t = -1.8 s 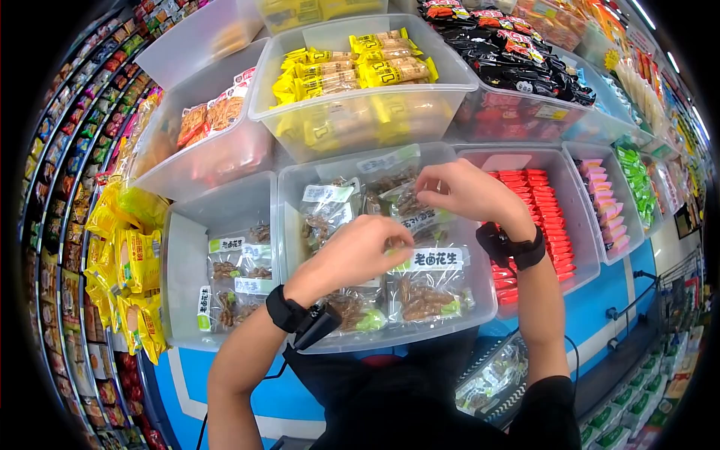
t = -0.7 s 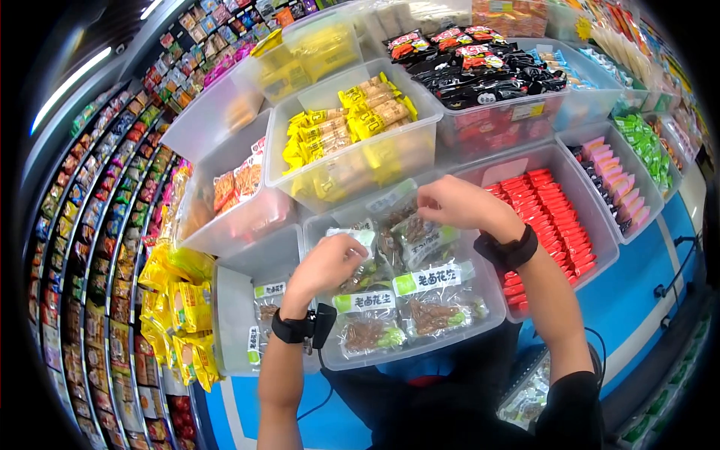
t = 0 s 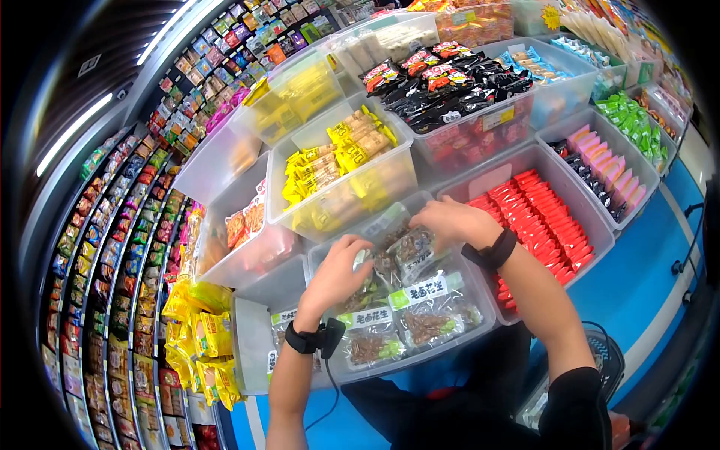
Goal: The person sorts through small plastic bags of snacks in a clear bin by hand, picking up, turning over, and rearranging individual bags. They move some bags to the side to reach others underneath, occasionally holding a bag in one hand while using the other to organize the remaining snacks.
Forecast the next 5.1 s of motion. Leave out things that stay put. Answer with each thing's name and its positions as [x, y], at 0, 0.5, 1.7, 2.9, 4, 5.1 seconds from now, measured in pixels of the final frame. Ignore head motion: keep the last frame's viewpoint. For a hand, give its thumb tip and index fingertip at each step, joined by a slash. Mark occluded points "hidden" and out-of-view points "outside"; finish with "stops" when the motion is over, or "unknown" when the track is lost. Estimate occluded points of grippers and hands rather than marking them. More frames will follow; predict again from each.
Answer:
left hand: [372, 262]/[371, 243] [388, 231]/[378, 216] [419, 257]/[421, 229] [376, 265]/[381, 237] [371, 252]/[371, 231] [411, 254]/[423, 219]
right hand: [436, 245]/[417, 226] [434, 248]/[425, 234] [428, 241]/[438, 236] [418, 243]/[417, 237] [438, 264]/[440, 257] [443, 270]/[442, 272]

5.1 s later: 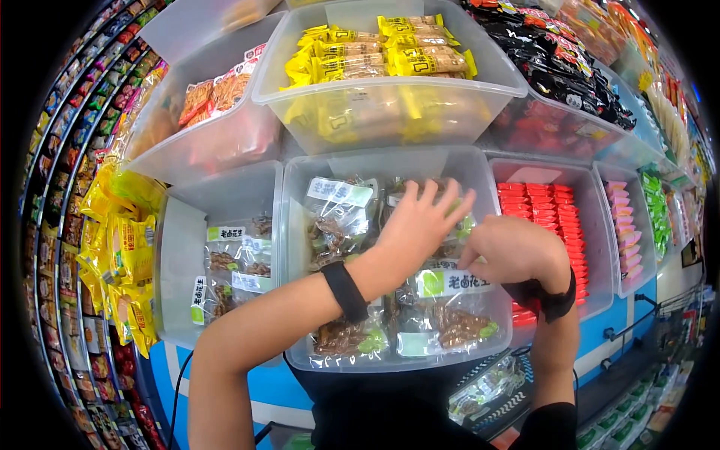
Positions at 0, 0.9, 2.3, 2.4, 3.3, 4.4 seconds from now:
clear peanut bag with green-white label: [450, 312] [449, 311] [459, 327] [456, 327] [463, 325] [458, 327]
clear peanut bag with pale back label: hidden hidden [425, 317] [425, 317] [457, 362] [453, 363]
small bunch of clear peanut bags: [433, 219] [439, 207] [438, 209] [439, 207] [457, 207] [452, 201]
left hand: [432, 219]/[471, 186] [436, 212]/[466, 193] [436, 230]/[465, 198] [435, 232]/[465, 200] [424, 217]/[462, 185] [436, 222]/[489, 198]
right hand: [477, 265]/[469, 263] [466, 269]/[467, 267] [459, 299]/[453, 292] [456, 297]/[453, 290] [465, 298]/[457, 292] [460, 301]/[453, 293]

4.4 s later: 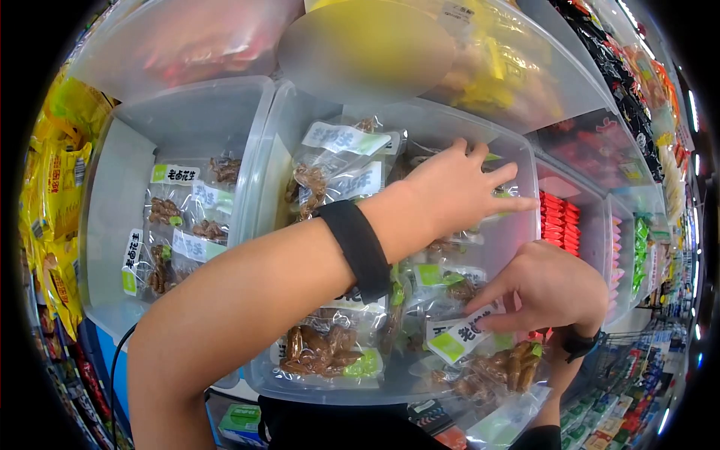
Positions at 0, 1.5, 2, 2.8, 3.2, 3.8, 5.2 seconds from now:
clear peanut bag with green-white label: [489, 360] [487, 358] [487, 357] [488, 356] [471, 329] [463, 328] [455, 333]
clear peanut bag with pale back label: [478, 403] [472, 398] [476, 397] [478, 397] [448, 386] stops
small bunch of clear peanut bags: [478, 191] [496, 188] [498, 188] [496, 187] [490, 190] [488, 193] hidden
left hand: [456, 212]/[532, 203] [463, 190]/[516, 169] [460, 186]/[513, 168] [477, 188]/[515, 165] [476, 191]/[518, 167] [470, 192]/[515, 171] [475, 193]/[524, 175]
right hand: [488, 323]/[478, 310] [487, 322]/[478, 308] [488, 320]/[478, 308] [488, 320]/[478, 308] [469, 278]/[465, 258] [444, 292]/[456, 236] [439, 292]/[434, 269]

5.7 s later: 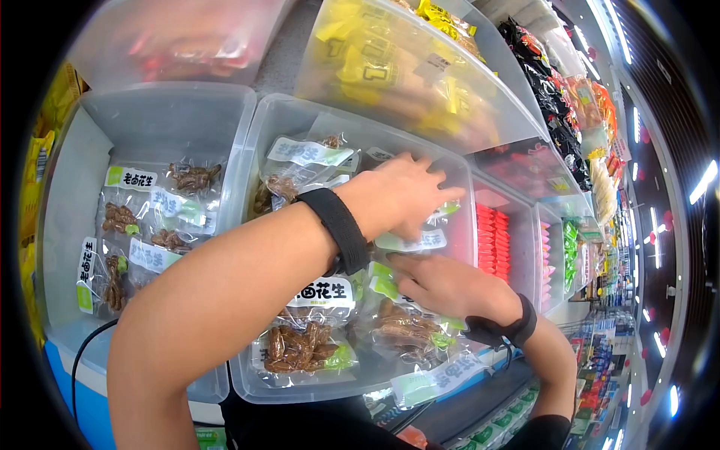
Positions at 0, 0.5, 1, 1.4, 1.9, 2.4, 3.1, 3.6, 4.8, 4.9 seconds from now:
clear peanut bag with green-white label: [409, 319] [410, 320] [405, 317] [403, 315] [404, 318] [406, 319] [406, 317] [406, 313] [405, 293] [404, 293]
left hand: [413, 221]/[461, 189] [397, 230]/[449, 191] [405, 213]/[448, 190] [404, 207]/[451, 187] [434, 211]/[454, 182] [420, 210]/[448, 183] [405, 203]/[433, 182] [408, 202]/[436, 181] [424, 219]/[432, 174] [428, 223]/[430, 177]
right hand: [400, 280]/[395, 265] [400, 281]/[398, 256] [403, 274]/[412, 267] [402, 272]/[409, 255] [402, 273]/[408, 259] [401, 278]/[404, 260] [405, 280]/[400, 257] [418, 282]/[414, 251] [440, 277]/[440, 259] [442, 279]/[444, 262]

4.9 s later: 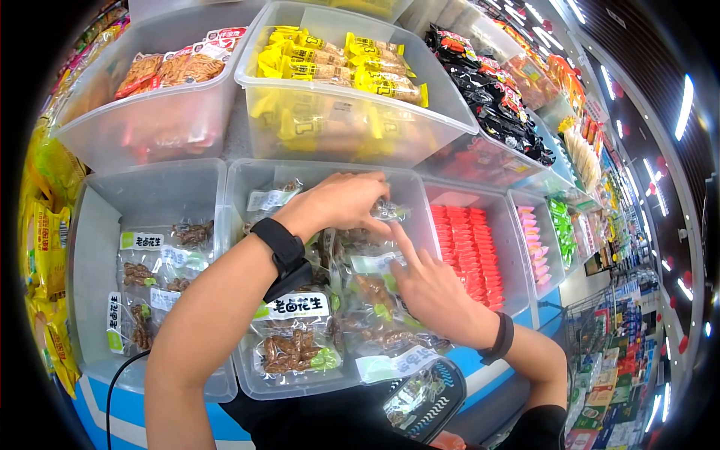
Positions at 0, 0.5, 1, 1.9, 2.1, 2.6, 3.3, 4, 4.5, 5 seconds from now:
clear peanut bag with green-white label: [377, 298] [376, 297] [361, 295] stops
small bunch of clear peanut bags: [388, 211] [387, 219] [386, 220] [383, 222] [384, 225] [386, 228] [396, 208] [408, 184] [413, 178] [426, 196]
left hand: [385, 235]/[383, 195] [386, 224]/[379, 198] [381, 210]/[393, 195] [378, 209]/[388, 206] [382, 218]/[386, 207] [374, 236]/[386, 207] [399, 193]/[426, 173] [390, 185]/[416, 160] [389, 184]/[415, 160] [406, 198]/[419, 181]
right hand: [410, 280]/[409, 265] [406, 275]/[404, 245] [402, 253]/[394, 235] [386, 253]/[385, 233] [383, 254]/[382, 230] [381, 269]/[385, 252] [375, 259]/[377, 250] [362, 241]/[361, 231] [377, 240]/[371, 231] [370, 246]/[363, 225]

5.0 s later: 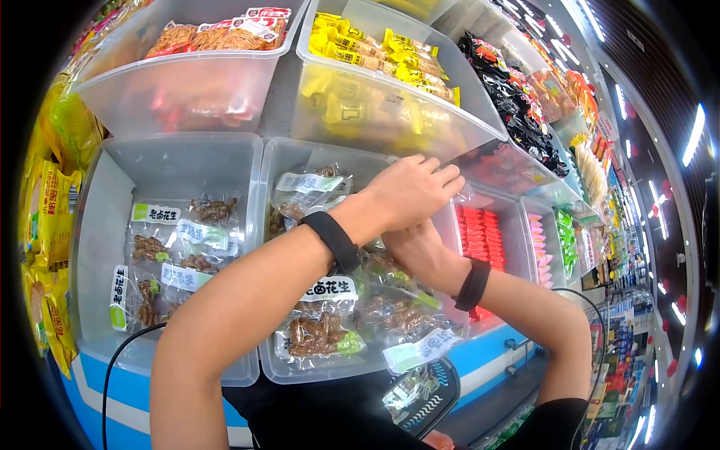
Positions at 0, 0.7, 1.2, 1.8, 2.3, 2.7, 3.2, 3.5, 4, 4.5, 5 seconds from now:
clear peanut bag with green-white label: [399, 279] [394, 320] [395, 299] [397, 316] [322, 333] [314, 307] [305, 273] stops
clear peanut bag with pale back label: [409, 328] [405, 362] [416, 339] [410, 335] [353, 363] [343, 346] [332, 325] stops
small bunch of clear peanut bags: [456, 193] hidden hidden [443, 188] [458, 183] [454, 235] [388, 181] [365, 163] [211, 43] [219, 56] [247, 66]
clear bag of brown peanuts: hidden [397, 243] [397, 243] [397, 243] [397, 243] [395, 242] [392, 242] [396, 242] [239, 201] [203, 279] [203, 279]
left hand: [437, 193]/[451, 178] [421, 191]/[450, 171] [421, 189]/[449, 173] [419, 191]/[447, 173] [447, 177]/[471, 154] [430, 262]/[486, 242] [368, 191]/[410, 137] [352, 162]/[375, 99] [187, 22]/outside [191, 30]/outside [223, 48]/[228, 7]
right hand: [393, 237]/[387, 216] [410, 342]/[391, 283] [416, 327]/[399, 278] [430, 341]/[408, 302] [393, 364]/[382, 350] [362, 401]/[368, 342] [399, 290]/[399, 264] [446, 258]/[444, 245] [303, 242]/[255, 222] [438, 355]/[415, 307] [446, 338]/[423, 302]

